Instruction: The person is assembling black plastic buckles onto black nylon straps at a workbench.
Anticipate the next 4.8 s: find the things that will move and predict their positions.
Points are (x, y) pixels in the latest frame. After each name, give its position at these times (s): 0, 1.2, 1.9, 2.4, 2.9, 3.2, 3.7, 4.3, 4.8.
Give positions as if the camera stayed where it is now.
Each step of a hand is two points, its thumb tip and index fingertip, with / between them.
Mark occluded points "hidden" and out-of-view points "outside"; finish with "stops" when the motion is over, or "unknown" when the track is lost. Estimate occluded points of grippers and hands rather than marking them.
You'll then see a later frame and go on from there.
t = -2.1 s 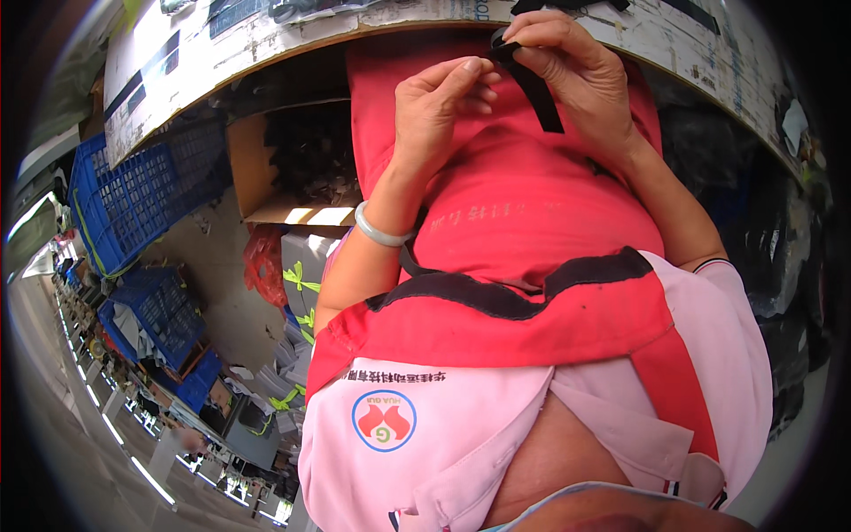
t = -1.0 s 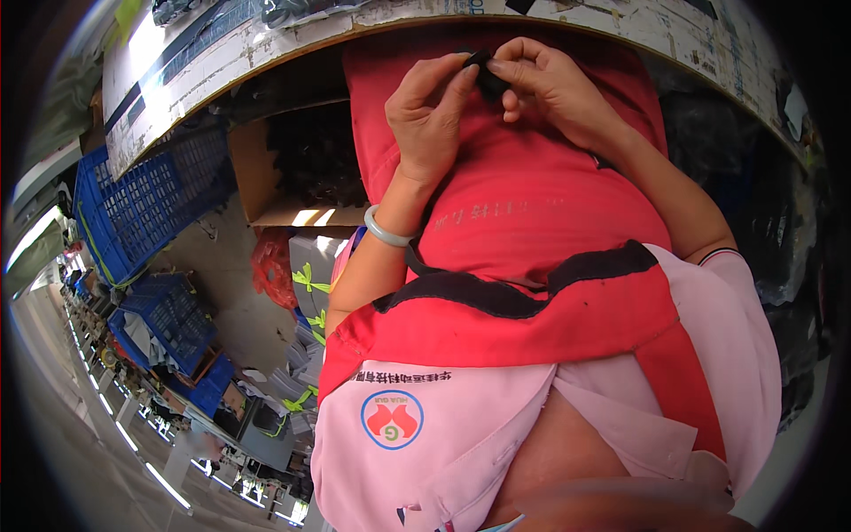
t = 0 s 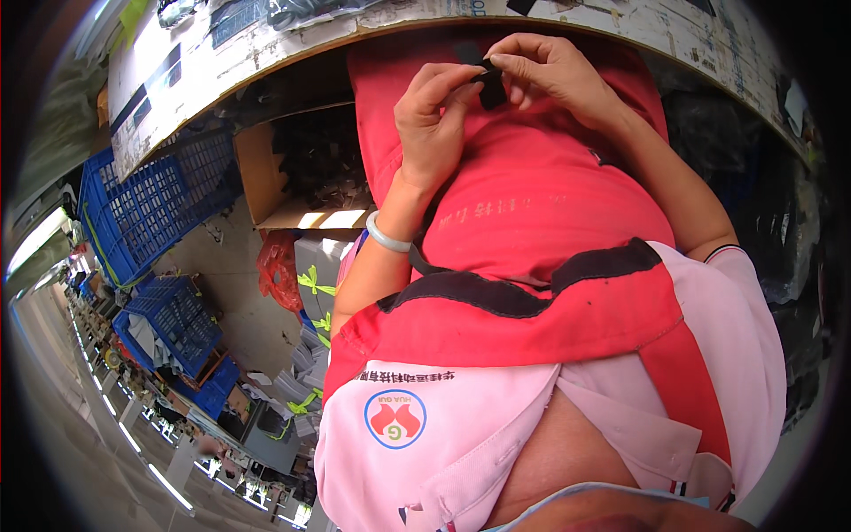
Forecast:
handful of black buckles: hidden hidden outside outside (453, 31) (469, 119) (473, 120) (491, 88) (482, 77)
black nylon strap: hidden outside outside outside outside outside outside (580, 90) (560, 80)
black plastic buckle: hidden hidden hidden hidden hidden (496, 89) (490, 81) (508, 50) (506, 42)
left hand: (478, 89)/(478, 72) (324, 143)/(306, 120) outside outside (487, 38)/(484, 23) (479, 74)/(497, 91) (477, 75)/(490, 90) (512, 57)/(520, 63) (505, 61)/(498, 49)
right hand: (499, 55)/(489, 58) (472, 104)/(469, 106) (481, 104)/(479, 106) (479, 103)/(478, 106) (498, 24)/(491, 14) (522, 87)/(516, 77) outside (548, 55)/(543, 66) (530, 35)/(520, 49)

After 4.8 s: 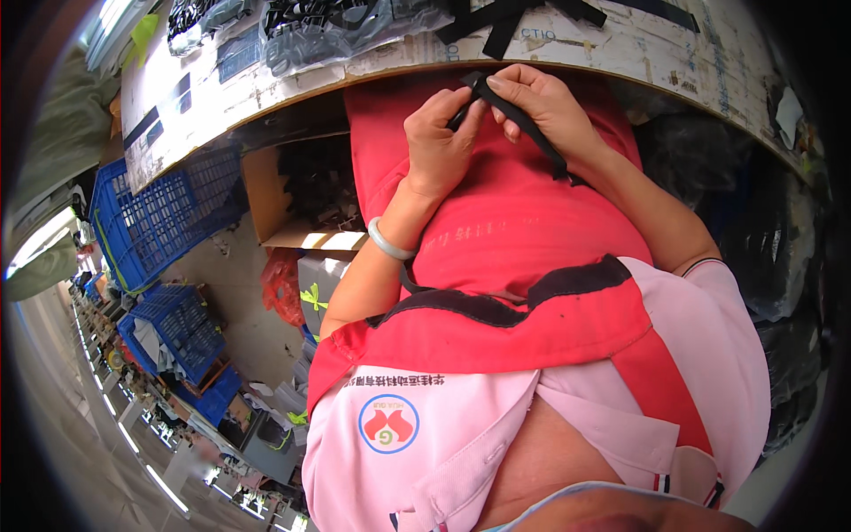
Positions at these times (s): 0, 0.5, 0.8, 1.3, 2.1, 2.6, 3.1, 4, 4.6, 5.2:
handful of black buckles: (456, 120) (460, 132) (454, 128) (435, 133) (365, 193) (404, 167) (439, 145) (445, 142) stops
black nylon strap: (524, 122) (506, 114) (488, 107) (472, 116) (408, 153) hidden hidden hidden hidden hidden
black plastic buckle: (477, 85) (478, 86) (463, 82) (470, 100) (406, 173) hidden hidden hidden hidden hidden
black nylon strap: (465, 24) (465, 24) (465, 24) (465, 24) (465, 24) (465, 24) (465, 24) (497, 136) (498, 134) (461, 105)
left hand: (478, 103)/(471, 91) (465, 87)/(478, 94) (459, 88)/(465, 83) (461, 109)/(461, 96) (389, 175)/(393, 160) (434, 121)/(446, 105) (443, 106)/(453, 98) (450, 107)/(462, 116) (460, 122)/(460, 115) (447, 104)/(460, 106)
right hand: (497, 79)/(490, 91) (494, 87)/(487, 81) (495, 102)/(502, 110) (491, 89)/(483, 95) (442, 123)/(440, 113) (440, 139)/(437, 141) (463, 115)/(455, 115) (473, 111)/(474, 117) (466, 93)/(459, 97) (475, 105)/(471, 94)

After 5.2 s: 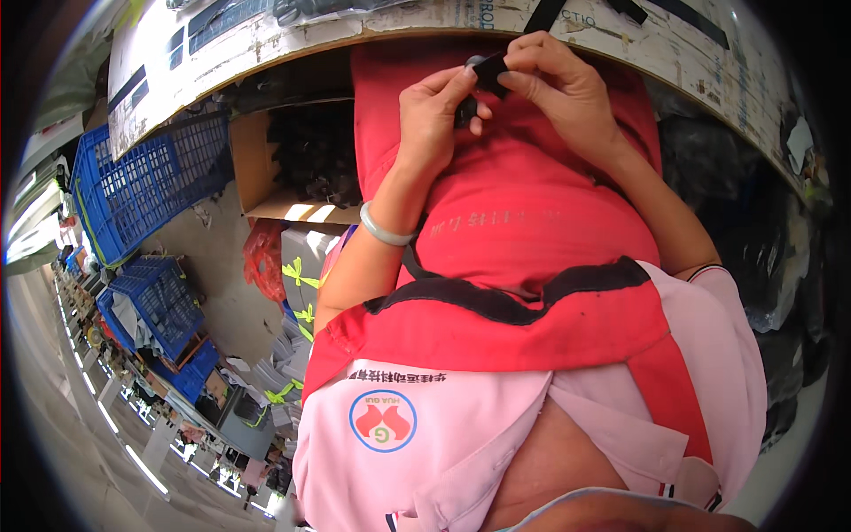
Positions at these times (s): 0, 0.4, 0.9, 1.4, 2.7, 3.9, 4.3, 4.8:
black nylon strap: (492, 74) (497, 95) (500, 108) hidden hidden hidden hidden hidden
black plastic buckle: (475, 65) (474, 68) (500, 94) hidden hidden hidden hidden hidden
black nylon strap: (544, 15) (544, 15) (544, 15) (543, 20) (467, 123) (471, 108) (484, 127) (481, 116)
black plastic buckle: hidden hidden hidden hidden (461, 76) (464, 83) (481, 106) (481, 122)
left hand: (470, 73)/(483, 77) (476, 74)/(479, 67) (489, 103)/(492, 89) (299, 162)/(299, 147) (456, 96)/(456, 78) (457, 94)/(462, 77) (469, 115)/(476, 102) (462, 129)/(471, 118)
right hand: (509, 76)/(504, 65) (503, 98)/(525, 113) (506, 73)/(506, 77) (534, 53)/(530, 24) (478, 66)/(466, 74) (490, 71)/(487, 84) (491, 96)/(485, 101) (488, 82)/(486, 77)

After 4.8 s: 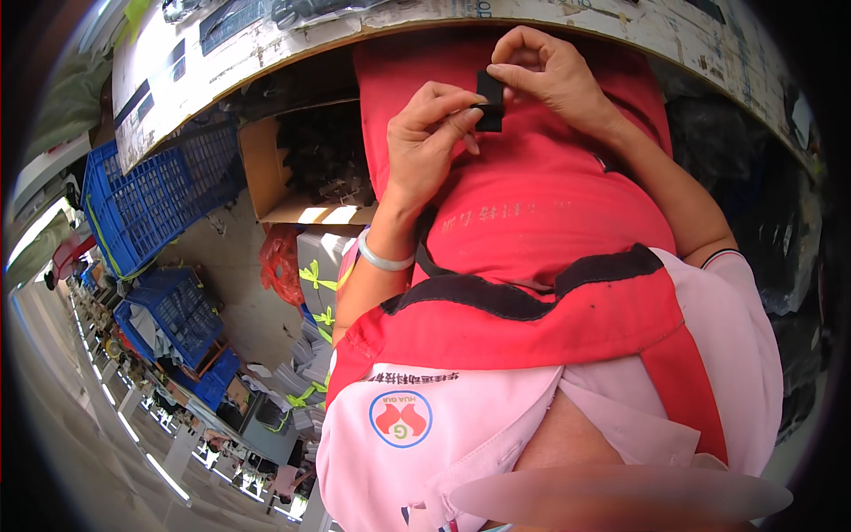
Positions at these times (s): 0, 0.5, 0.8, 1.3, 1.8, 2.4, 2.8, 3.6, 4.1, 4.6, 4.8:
black plastic buckle: hidden hidden (463, 89) (452, 77) (475, 79) (487, 56) (495, 59) (481, 65) (485, 60) (501, 83) (506, 93)
black nylon strap: hidden hidden hidden outside outside (529, 100) (525, 107) (531, 107) (507, 85) (498, 101) (504, 92)
left hand: (471, 117)/(479, 105) (302, 163)/(302, 145) (442, 79)/(445, 56) (453, 73)/(455, 69) (474, 83)/(478, 74) (486, 69)/(482, 56) (486, 76)/(486, 62) (468, 62)/(483, 66) (480, 67)/(480, 60) (491, 94)/(493, 81) (495, 101)/(499, 88)
right hand: (493, 70)/(491, 65) (475, 112)/(467, 105) (482, 100)/(473, 98) (530, 15)/(523, 3) (558, 45)/(553, 26) (510, 62)/(507, 74) (509, 52)/(507, 59) (500, 64)/(492, 63) (507, 69)/(504, 58) (510, 70)/(505, 78) (511, 62)/(507, 62)

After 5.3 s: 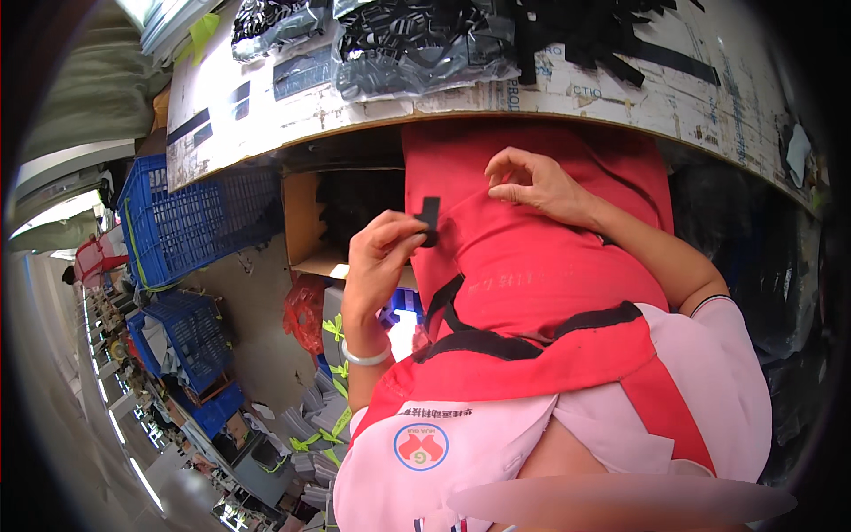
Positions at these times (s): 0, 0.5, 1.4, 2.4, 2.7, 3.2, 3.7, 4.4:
handful of black buckles: hidden hidden (391, 13) (511, 163) (508, 180) (507, 171) (479, 159) (488, 152)
black plastic buckle: hidden hidden hidden hidden (543, 136) (528, 136) (497, 125) (514, 122)
black nylon strap: (527, 60) (527, 60) (527, 60) (527, 60) (527, 60) (527, 60) (533, 81) (548, 169)
left hand: (418, 237)/(419, 221) (400, 37)/(363, 26) outside (494, 110)/(527, 122) (514, 135)/(530, 139) (532, 147)/(532, 146) (497, 135)/(499, 134) (510, 139)/(506, 127)
right hand: (497, 187)/(497, 180) (551, 83)/(548, 76) (550, 79)/(547, 73) (545, 152)/(533, 132) (549, 135)/(544, 140) (546, 101)/(543, 93) (549, 122)/(543, 105) (537, 127)/(527, 138)

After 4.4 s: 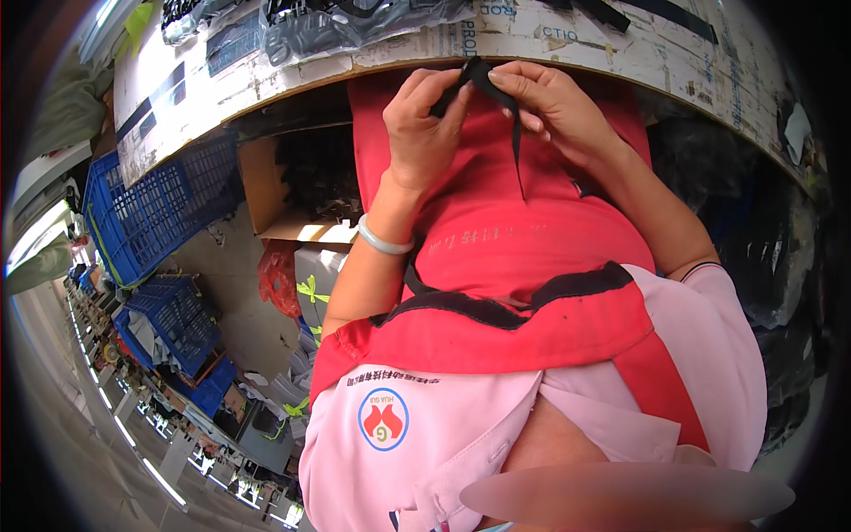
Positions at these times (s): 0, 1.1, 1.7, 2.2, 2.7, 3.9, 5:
handful of black buckles: (443, 104) (444, 114) (439, 147) (440, 165) (416, 159) (432, 142) (449, 146)
black plastic buckle: (473, 69) (479, 82) (494, 133) (500, 149) (463, 122) hidden hidden
black nylon strap: (513, 122) (494, 108) (495, 127) (495, 145) (476, 94) hidden hidden
pile of black nylon straps: hidden hidden hidden hidden hidden outside (535, 2)
left hand: (469, 89)/(464, 76) (470, 91)/(470, 82) (476, 138)/(481, 126) (479, 156)/(485, 140) (440, 144)/(442, 125) (439, 115)/(438, 108) (463, 120)/(465, 115)
right hand: (500, 74)/(489, 87) (497, 97)/(510, 117) (502, 90)/(495, 95) (499, 117)/(497, 114) (483, 71)/(482, 70) outside outside

